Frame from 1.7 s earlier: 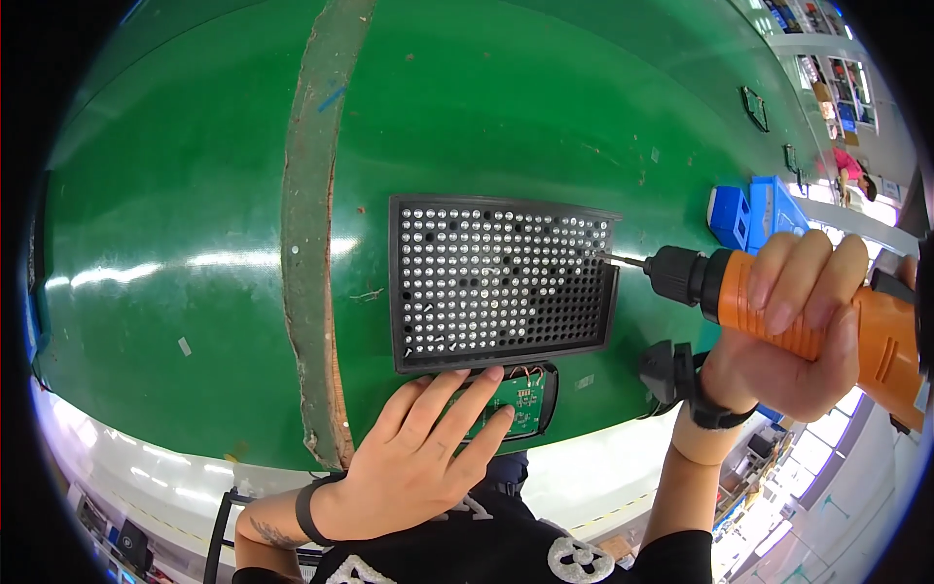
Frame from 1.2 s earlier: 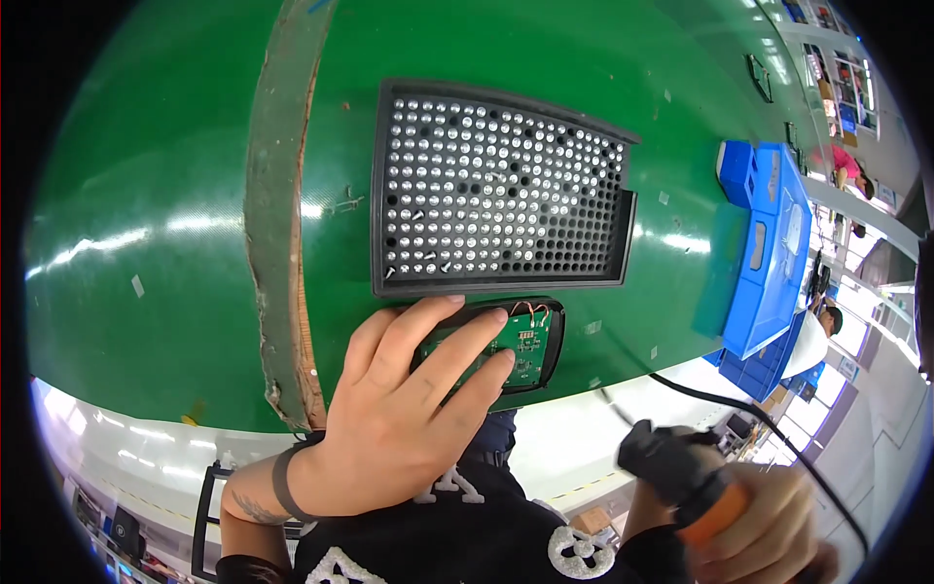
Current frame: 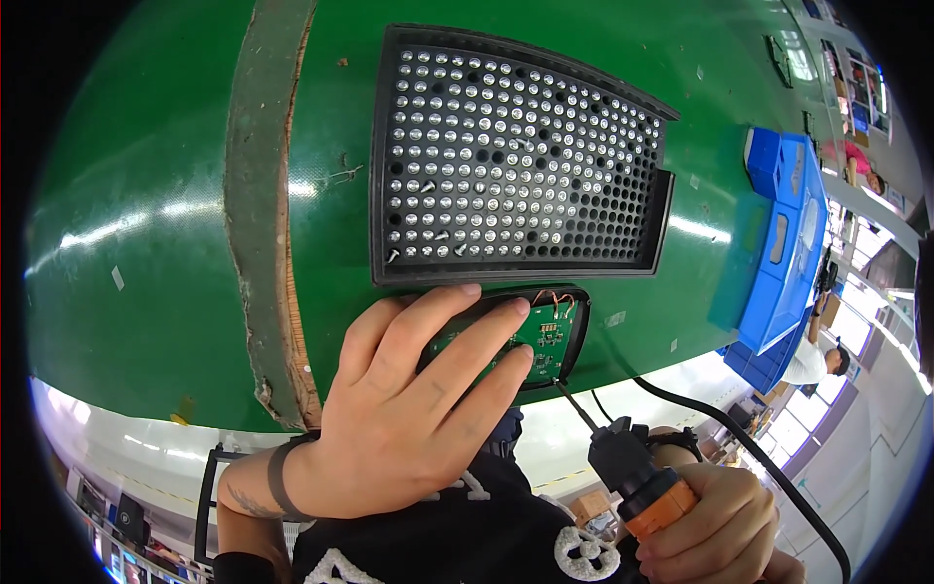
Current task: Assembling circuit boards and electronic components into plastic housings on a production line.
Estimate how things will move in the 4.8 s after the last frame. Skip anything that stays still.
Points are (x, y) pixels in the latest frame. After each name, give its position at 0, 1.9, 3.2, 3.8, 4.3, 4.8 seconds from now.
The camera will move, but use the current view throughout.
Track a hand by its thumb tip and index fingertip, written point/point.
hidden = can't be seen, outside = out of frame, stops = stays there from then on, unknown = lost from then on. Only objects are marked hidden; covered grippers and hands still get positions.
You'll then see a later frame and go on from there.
orange electric screwdriver: (664, 514) (832, 339) (642, 514) (651, 516) (696, 577) (703, 211)
black housing with green circuit board: hidden (521, 349) hidden (532, 351) (522, 345) (489, 306)
right hand: outside (892, 435)/(888, 399) unknown

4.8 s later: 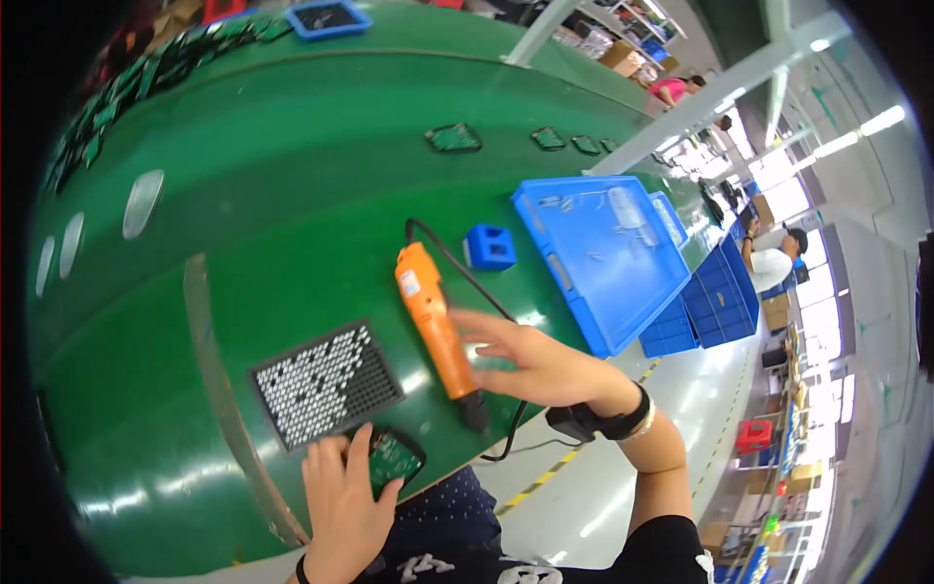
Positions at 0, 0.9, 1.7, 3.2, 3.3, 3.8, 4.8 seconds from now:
orange electric screwdriver: (436, 328) (436, 328) (436, 328) (454, 325) (455, 325) (566, 277) (376, 336)
black housing with green circuit board: (385, 460) (351, 447) (446, 464) (249, 132) (249, 132) (249, 132) hidden
black housing with green circuit board: (454, 139) (454, 139) (454, 139) (438, 139) (437, 141) (364, 156) (385, 467)
clear plastic cover: (628, 209) (636, 215) (461, 510) (249, 131) (249, 131) (249, 131) hidden
left hand: (389, 487)/(369, 435) (370, 446)/(350, 384) (478, 527)/(453, 429) (416, 162)/(413, 130) (430, 166)/(428, 136) (359, 188)/(365, 160) (388, 507)/(375, 481)
right hand: (491, 358)/(473, 295) (658, 198)/(655, 201) (448, 472)/(457, 454) (456, 356)/(465, 288) (456, 356)/(465, 286) (558, 308)/(521, 230) (436, 300)/(455, 318)

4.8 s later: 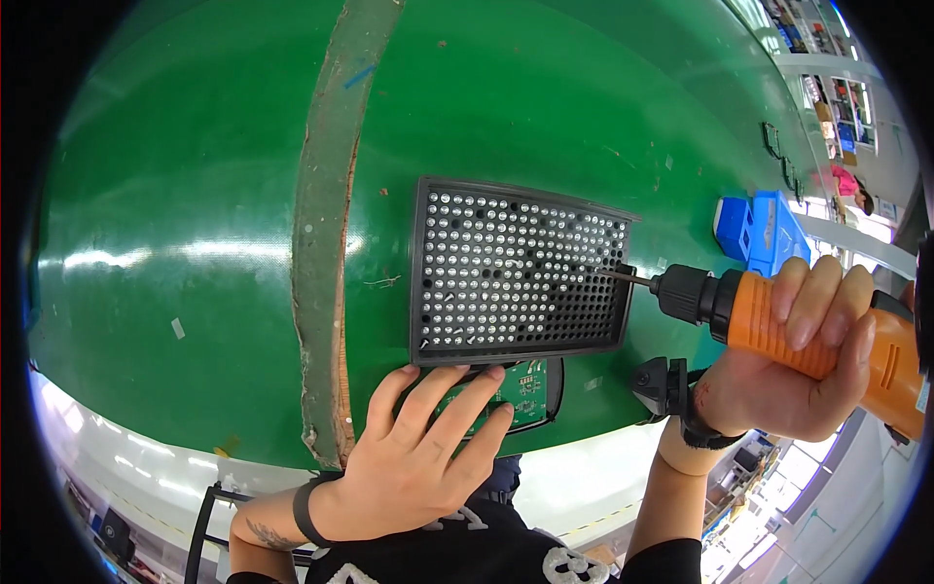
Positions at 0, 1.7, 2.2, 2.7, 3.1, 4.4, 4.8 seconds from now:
orange electric screwdriver: (795, 330) (643, 532) (634, 518) (739, 451) (724, 440) (622, 533) (627, 531)
black housing with green circuit board: (504, 394) hidden (510, 399) (491, 398) (511, 400) hidden (529, 403)
right hand: (858, 352)/(830, 362) outside outside (793, 564)/(788, 532) unknown

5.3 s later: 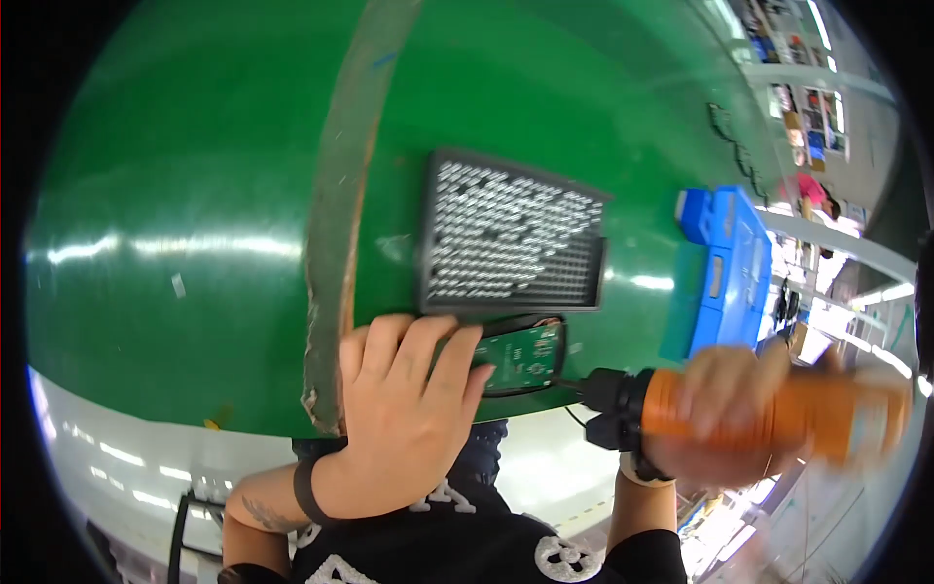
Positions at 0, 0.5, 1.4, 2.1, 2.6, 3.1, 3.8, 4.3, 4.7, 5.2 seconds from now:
orange electric screwdriver: (744, 412) (677, 272) stops
black housing with green circuit board: (504, 358) (470, 338) (468, 307) (565, 313) (564, 336) (545, 324) (582, 367) (580, 382) (545, 390) outside
clear plastic cover: hidden (826, 289) (814, 302) (697, 449) (669, 441) (613, 392) (626, 414) (604, 406) (555, 400) outside
left hand: (484, 379)/(487, 326) (496, 390)/(524, 325) (598, 366)/(586, 236) (657, 444)/(682, 295) (635, 439)/(672, 347) (624, 413)/(647, 296) (630, 445)/(664, 319) (605, 444)/(641, 365) (551, 444)/(576, 389) outside
right hand: (791, 424)/(777, 396) (734, 314)/(736, 262) (771, 313)/(777, 318) (632, 425)/(636, 405) (650, 409)/(683, 389) (740, 370)/(794, 368) (586, 458)/(672, 428) (606, 451)/(681, 375) (613, 403)/(614, 376) (735, 319)/(742, 298)

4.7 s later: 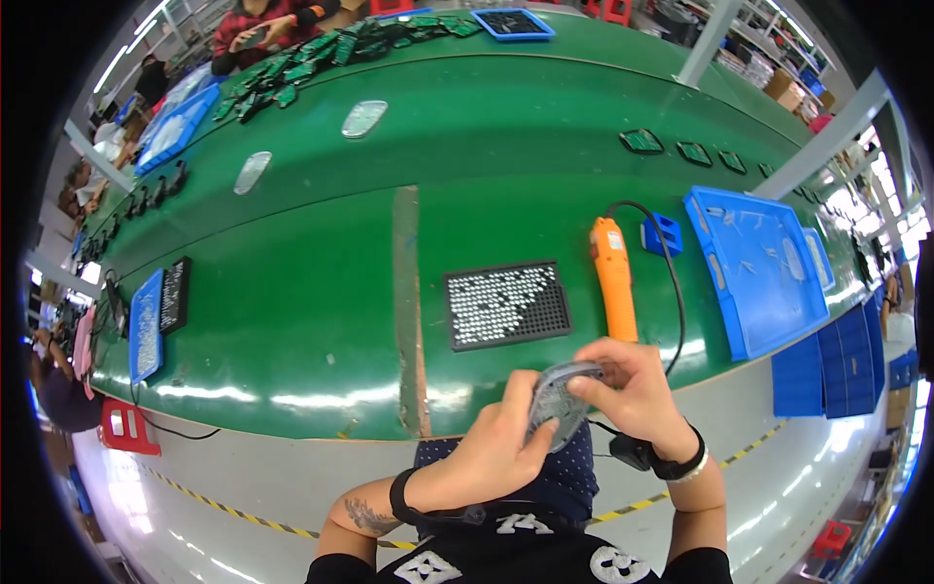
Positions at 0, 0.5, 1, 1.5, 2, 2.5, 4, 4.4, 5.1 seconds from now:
orange electric screwdriver: (614, 285) (614, 285) (614, 285) (614, 285) (614, 285) (614, 285) (610, 237) (599, 241) (641, 376)
black housing with green circuit board: (562, 404) (435, 136) (435, 136) (435, 136) (435, 136) (435, 136) (435, 136) (435, 136) hidden
black housing with green circuit board: (641, 142) (641, 142) (641, 142) (633, 140) (584, 211) (494, 388) (515, 385) stops
clear plastic cover: (562, 403) (435, 134) (435, 134) (435, 134) (435, 134) (435, 134) (435, 134) (435, 134) hidden
left hand: (548, 422)/(544, 374) (417, 128)/(396, 122) (398, 293)/(393, 254) (409, 366)/(389, 316) (419, 378)/(396, 332) (465, 415)/(459, 373) (513, 418)/(507, 394) unknown
right hand: (571, 376)/(569, 361) (718, 293)/(720, 274) (758, 204)/(762, 196) (640, 160)/(622, 137) (612, 259)/(586, 202) (535, 408)/(508, 360) (648, 193)/(631, 211) (636, 208)/(624, 208) (685, 431)/(711, 373)

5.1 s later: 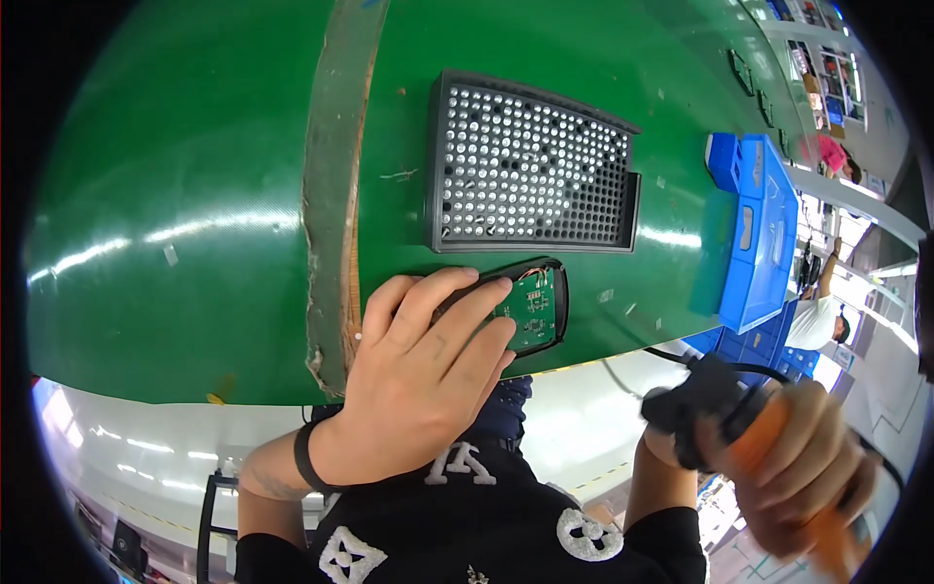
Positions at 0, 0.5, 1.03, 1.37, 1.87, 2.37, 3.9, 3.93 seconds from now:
orange electric screwdriver: (766, 445) (693, 462) (695, 458) (676, 463) (779, 331) (757, 302) (645, 443) (648, 446)
left hand: (490, 357)/(495, 326) (487, 360)/(499, 334) (486, 361)/(495, 337) (483, 356)/(485, 336) (473, 364)/(473, 326) (451, 352)/(436, 304) (480, 341)/(477, 297) (479, 342)/(477, 297)
right hand: (790, 549)/(833, 509) (711, 553)/(781, 513) (714, 548)/(780, 507) (684, 565)/(731, 526) (830, 460)/(898, 366) (830, 398)/(888, 302) outside/(774, 549) outside/(760, 559)

